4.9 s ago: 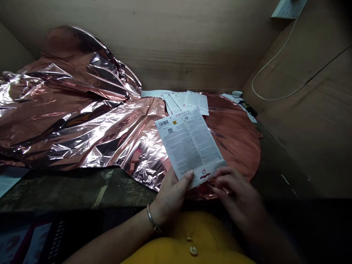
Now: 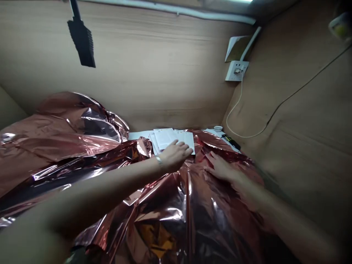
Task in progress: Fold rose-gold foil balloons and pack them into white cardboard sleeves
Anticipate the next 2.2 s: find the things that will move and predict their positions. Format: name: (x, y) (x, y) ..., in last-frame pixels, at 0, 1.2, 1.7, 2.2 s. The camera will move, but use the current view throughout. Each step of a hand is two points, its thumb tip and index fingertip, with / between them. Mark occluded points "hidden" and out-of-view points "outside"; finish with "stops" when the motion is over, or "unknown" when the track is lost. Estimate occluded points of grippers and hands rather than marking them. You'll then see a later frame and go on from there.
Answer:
rose-gold foil balloon: (184, 205) (188, 187) (187, 183) (188, 179)
left hand: (179, 160)/(189, 155) (191, 157)/(192, 148) (180, 149)/(177, 144) (184, 136)/(181, 133)
right hand: (205, 165)/(206, 153) (213, 141)/(215, 140) unknown

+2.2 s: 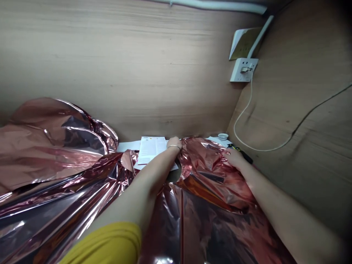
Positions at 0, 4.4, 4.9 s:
rose-gold foil balloon: (190, 202) outside outside
left hand: (184, 147)/(181, 143) outside outside/(67, 229)

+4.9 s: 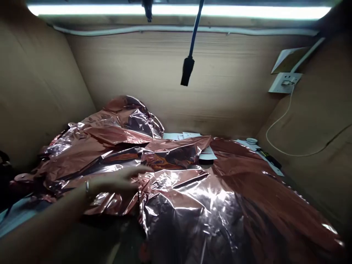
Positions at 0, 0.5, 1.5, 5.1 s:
rose-gold foil balloon: (201, 202) (190, 184) (183, 188) (172, 201)
left hand: (141, 182)/(154, 169) (164, 136)/(159, 140) (159, 138)/(155, 138) (150, 168)/(161, 161)

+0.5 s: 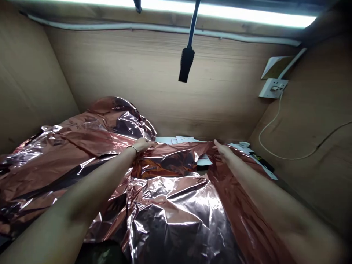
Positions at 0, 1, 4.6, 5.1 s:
rose-gold foil balloon: (184, 194) (177, 200) (163, 221) (155, 216)
left hand: (156, 141)/(151, 146) (151, 144)/(147, 143) (136, 181)/(152, 171) (138, 181)/(138, 182)
right hand: (213, 142)/(212, 145) (199, 175)/(196, 170) (132, 160)/(140, 163) (154, 216)/(152, 195)

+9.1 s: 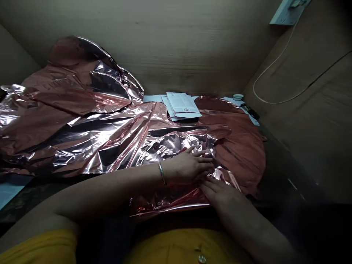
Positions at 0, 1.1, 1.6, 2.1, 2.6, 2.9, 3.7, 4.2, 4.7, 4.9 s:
rose-gold foil balloon: (184, 165) (172, 178) (172, 182) (169, 165) (168, 167) (170, 170) (172, 170) (171, 169) (175, 169) (176, 167)
left hand: (207, 177)/(219, 169) (188, 183)/(198, 179) (205, 187)/(215, 175) unknown
right hand: (212, 192)/(196, 185) (197, 181)/(197, 190) (205, 199)/(205, 207) (191, 158)/(192, 161) (190, 161)/(190, 161) (189, 162)/(190, 161) (191, 164)/(187, 160) (203, 177)/(187, 166) (216, 176)/(201, 169) (216, 173)/(206, 162)

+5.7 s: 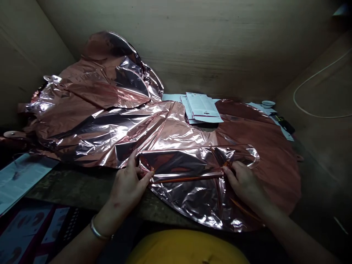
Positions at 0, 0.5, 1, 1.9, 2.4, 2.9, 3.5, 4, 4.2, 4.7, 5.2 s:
rose-gold foil balloon: (186, 163) (194, 162) (184, 156) (192, 158) (205, 189) (211, 190) (215, 159) (210, 158) (210, 160) (209, 157) (210, 186)
left hand: (151, 170)/(140, 152) (193, 168)/(198, 154) (164, 155)/(161, 140) (178, 169)/(184, 166) (207, 179)/(214, 180) (196, 184)/(207, 181) (204, 177)/(201, 169) (204, 172)/(213, 162) (208, 175)/(214, 163) (201, 186)/(212, 163) (194, 188)/(204, 184)
right hand: (225, 166)/(232, 175) (226, 164)/(229, 171) (198, 172)/(200, 148) (199, 175)/(202, 148) (222, 193)/(208, 182) (228, 197)/(218, 188) (229, 175)/(226, 183) (225, 173)/(225, 181) (227, 174)/(228, 179) (228, 187)/(210, 169) (226, 194)/(213, 182)

